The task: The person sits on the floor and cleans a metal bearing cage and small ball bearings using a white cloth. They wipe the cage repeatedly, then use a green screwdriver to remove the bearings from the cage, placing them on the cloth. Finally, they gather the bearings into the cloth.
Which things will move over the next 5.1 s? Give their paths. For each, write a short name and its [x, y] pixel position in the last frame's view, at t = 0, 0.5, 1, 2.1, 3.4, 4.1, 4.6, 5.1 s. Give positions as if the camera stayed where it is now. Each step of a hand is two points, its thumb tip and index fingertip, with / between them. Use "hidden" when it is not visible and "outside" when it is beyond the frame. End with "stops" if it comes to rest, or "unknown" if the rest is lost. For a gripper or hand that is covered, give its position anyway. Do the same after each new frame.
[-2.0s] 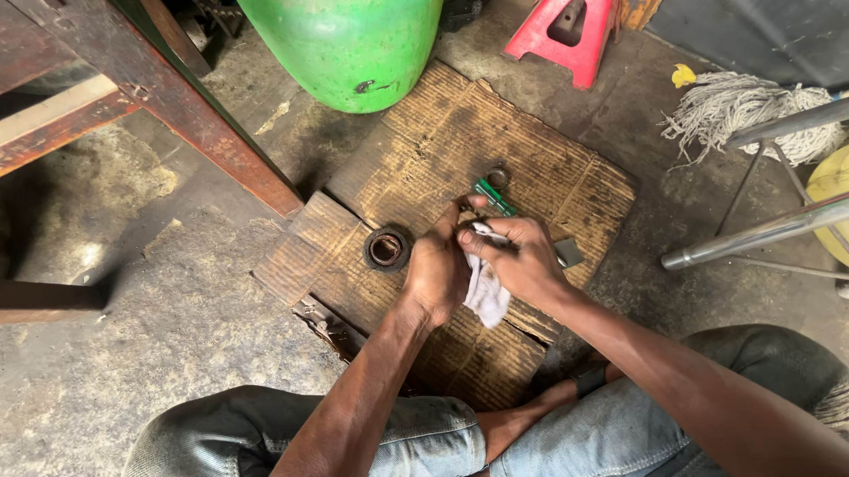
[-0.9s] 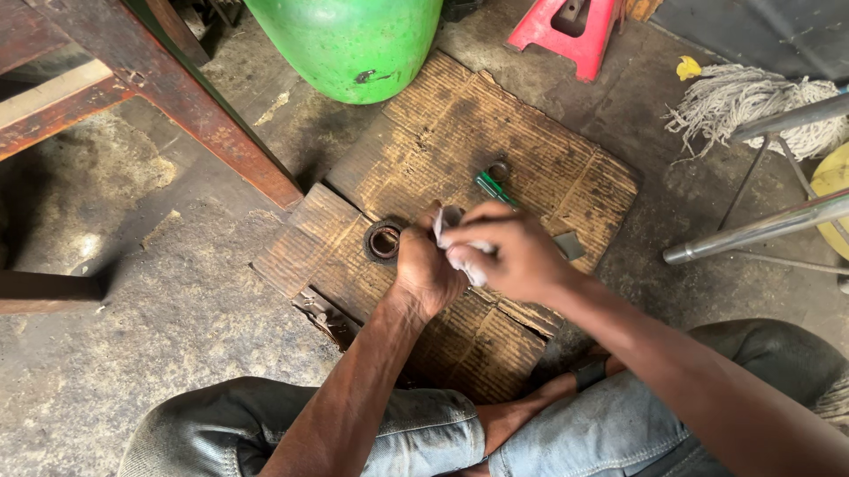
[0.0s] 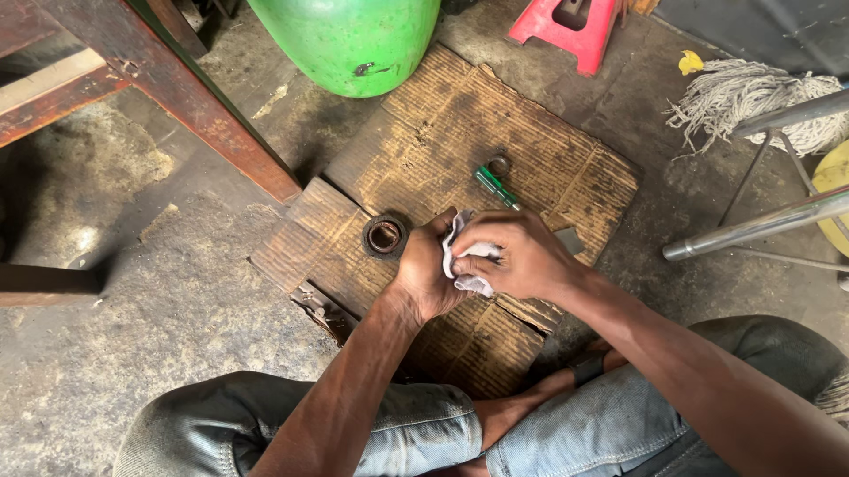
white cloth: [467, 257] [480, 253] [490, 251] [490, 262] [487, 255] [491, 233] [549, 210] [523, 249]
metal bearing cage ring: [458, 246] [464, 245] [468, 243] [466, 259] [478, 264] [483, 278] [486, 263] [484, 256]
left hand: [450, 219]/[484, 220] [453, 214]/[498, 226] [452, 215]/[500, 215] [421, 197]/[492, 223] [476, 217]/[505, 232] [507, 284]/[513, 266] [504, 258]/[520, 266] [496, 249]/[506, 241]
right hand: [461, 269]/[457, 254] [478, 267]/[467, 254] [478, 226]/[472, 221] [473, 263]/[463, 237] [478, 217]/[481, 207] [463, 233]/[479, 234] [532, 174]/[526, 178] [495, 228]/[488, 219]

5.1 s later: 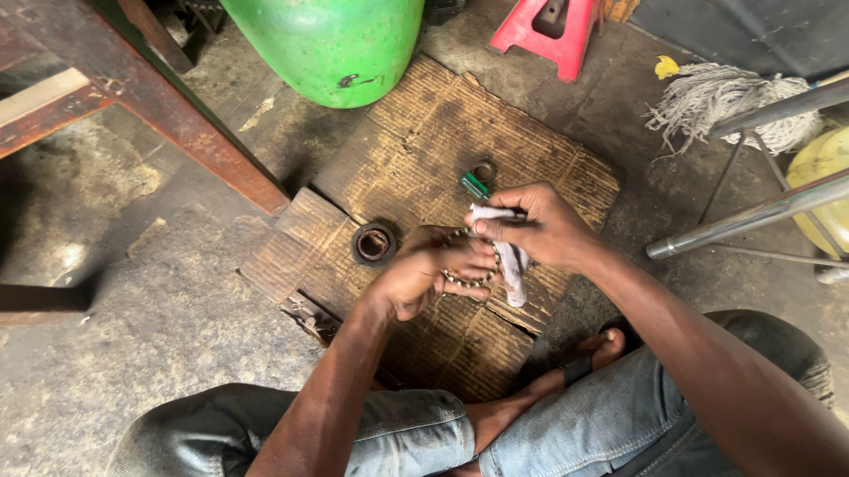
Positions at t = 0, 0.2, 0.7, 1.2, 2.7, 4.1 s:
white cloth: [507, 252] [499, 246] [490, 254] [512, 238] [449, 240] [464, 237]
metal bearing cage ring: [468, 260] [458, 239] [453, 255] [424, 248] [437, 246] [432, 246]
left hand: [479, 252]/[490, 245] [444, 210]/[470, 230] [460, 225]/[472, 227] [393, 195]/[451, 228] [442, 214]/[459, 228] [434, 209]/[454, 219]
right hand: [479, 231]/[472, 223] [483, 208]/[469, 197] [476, 226]/[479, 217] [493, 194]/[495, 201] [484, 265]/[457, 267] [467, 264]/[447, 258]

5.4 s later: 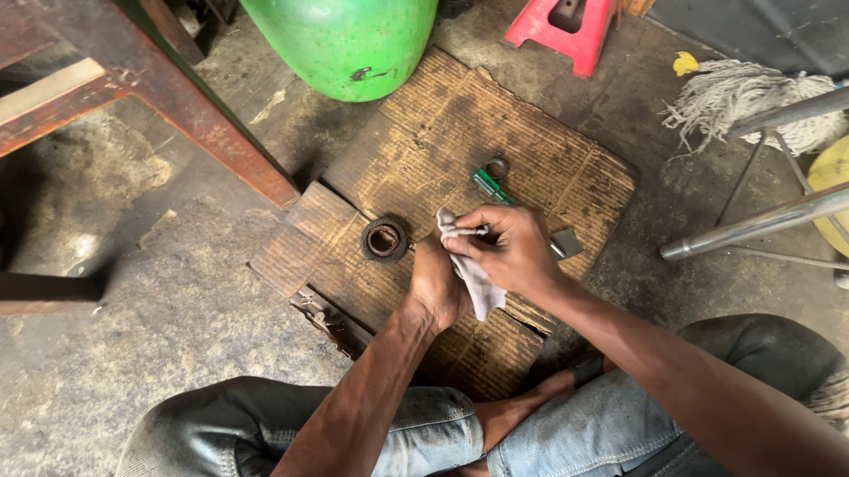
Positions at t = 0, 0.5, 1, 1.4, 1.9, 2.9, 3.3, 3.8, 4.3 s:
white cloth: [472, 269] [518, 214] [458, 228] [482, 225] [512, 234] [470, 268] [510, 217] [480, 265] [469, 260]
metal bearing cage ring: hidden [458, 244] [463, 260] [472, 264] [454, 246] [446, 246] [438, 228] [454, 224] [438, 232]
left hand: [445, 219]/[483, 227] [433, 204]/[482, 209] [440, 219]/[471, 203] [439, 209]/[480, 235] [420, 183]/[482, 208] [449, 219]/[484, 219] [440, 228]/[453, 192] [460, 207]/[470, 198] [389, 194]/[430, 191]
right hand: [450, 244]/[454, 229] [510, 186]/[517, 172] [449, 263]/[454, 247] [470, 236]/[470, 222] [508, 192]/[493, 184] [482, 232]/[477, 232] [515, 184]/[508, 177] [475, 232]/[468, 213] [470, 223]/[471, 213]

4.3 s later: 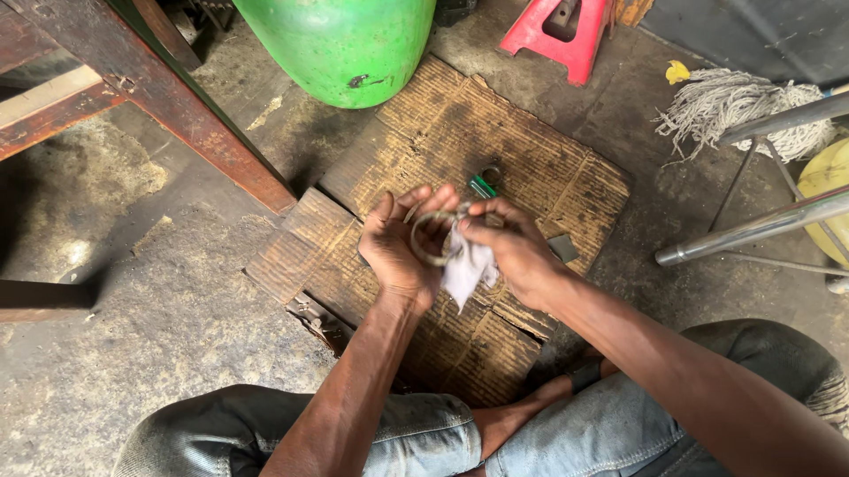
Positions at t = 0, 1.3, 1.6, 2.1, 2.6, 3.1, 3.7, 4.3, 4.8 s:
white cloth: [467, 265] [486, 232] [466, 266] [485, 211] [471, 257] [487, 211] [465, 242] [476, 251] [464, 248]
metal bearing cage ring: [436, 237] [422, 227] [445, 242] [437, 236] [439, 243] [439, 248] [423, 246] stops
left hand: [387, 199]/[428, 196] [410, 196]/[427, 191] [436, 213]/[453, 213] [422, 205]/[442, 205] [428, 213]/[450, 213] [429, 215]/[450, 219] [404, 214]/[430, 219] [407, 216]/[419, 215] [398, 216]/[419, 221]
right hand: [468, 228]/[468, 218] [483, 226]/[479, 201] [468, 260]/[460, 241] [490, 217]/[484, 206] [458, 262]/[466, 248] [490, 202]/[495, 194] [471, 269]/[449, 246] [478, 259]/[464, 251] [479, 271]/[453, 251]

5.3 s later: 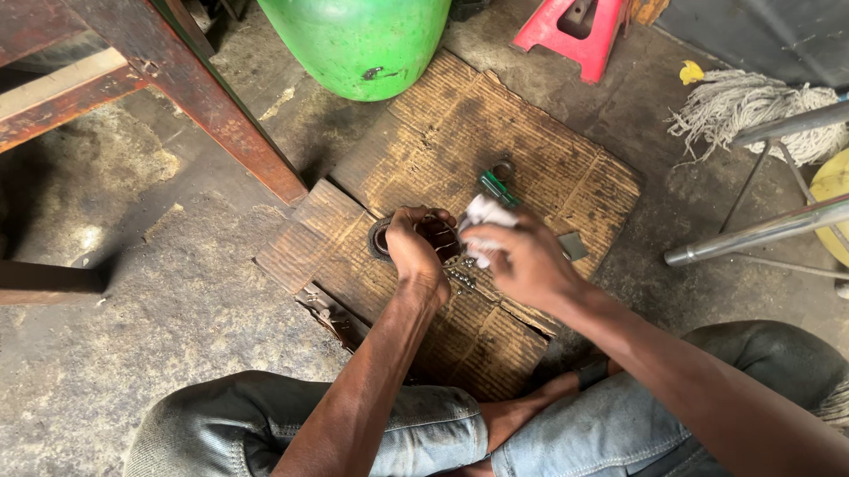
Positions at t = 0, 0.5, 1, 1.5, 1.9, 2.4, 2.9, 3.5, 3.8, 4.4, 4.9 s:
white cloth: [486, 225] [476, 259] [468, 294] [464, 240] [456, 250] [455, 269] [462, 220] [470, 277] [493, 245] [475, 252] [496, 229]
metal bearing cage ring: [438, 240] [432, 242] [438, 237] [450, 246] [454, 245] [448, 252] [452, 249] [447, 245] [445, 244] [440, 240] [448, 233]
left hand: [414, 212]/[431, 213] [406, 210]/[428, 213] [406, 204]/[427, 205] [438, 208]/[479, 204] [438, 191]/[485, 231] [436, 204]/[480, 224] [445, 209]/[471, 211] [456, 199]/[470, 224] [481, 216]/[493, 197] [436, 203]/[460, 218] [480, 204]/[493, 201]
right hand: [492, 251]/[467, 235] [481, 271]/[463, 260] [456, 299]/[449, 291] [460, 257]/[446, 229] [493, 284]/[470, 287] [465, 294]/[437, 269] [502, 253]/[469, 223] [473, 258]/[464, 266] [499, 211]/[476, 228] [494, 255]/[472, 248] [478, 227]/[472, 218]

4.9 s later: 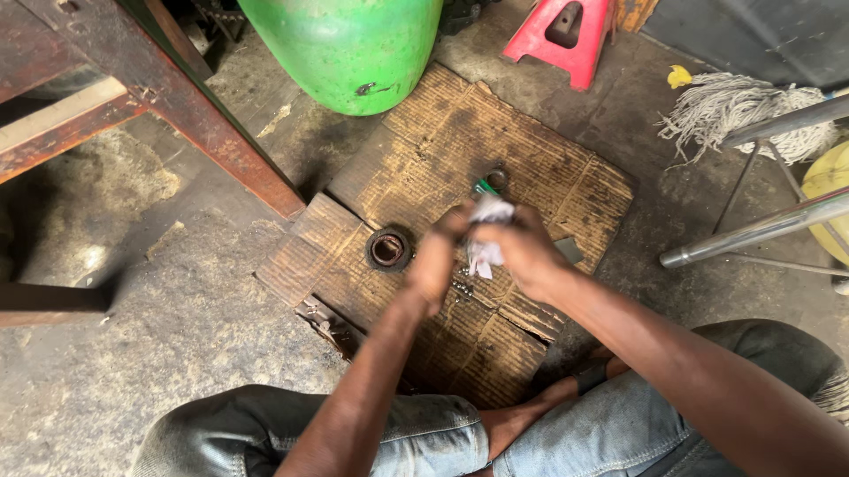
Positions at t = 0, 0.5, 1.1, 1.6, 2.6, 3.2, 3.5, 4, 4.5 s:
white cloth: [487, 233] [455, 246] [486, 196] [463, 253] [495, 215] [479, 219] [488, 209] [503, 181] [488, 220]
metal bearing cage ring: [439, 239] [448, 231] [430, 238] [439, 258] [464, 236] [451, 234] [466, 243] [441, 213] [459, 219]
left hand: [469, 209]/[483, 205] [415, 208]/[434, 195] [413, 210]/[446, 207] [426, 217]/[447, 233] [469, 226]/[475, 231] [456, 228]/[454, 226] [475, 225]/[475, 232] [418, 197]/[435, 197] [451, 219]/[457, 216]
right hand: [468, 232]/[463, 223] [454, 258]/[449, 244] [484, 209]/[487, 177] [477, 251]/[470, 238] [488, 215]/[484, 201] [488, 228]/[480, 205] [497, 215]/[490, 200] [524, 181]/[521, 170] [498, 207]/[480, 197]

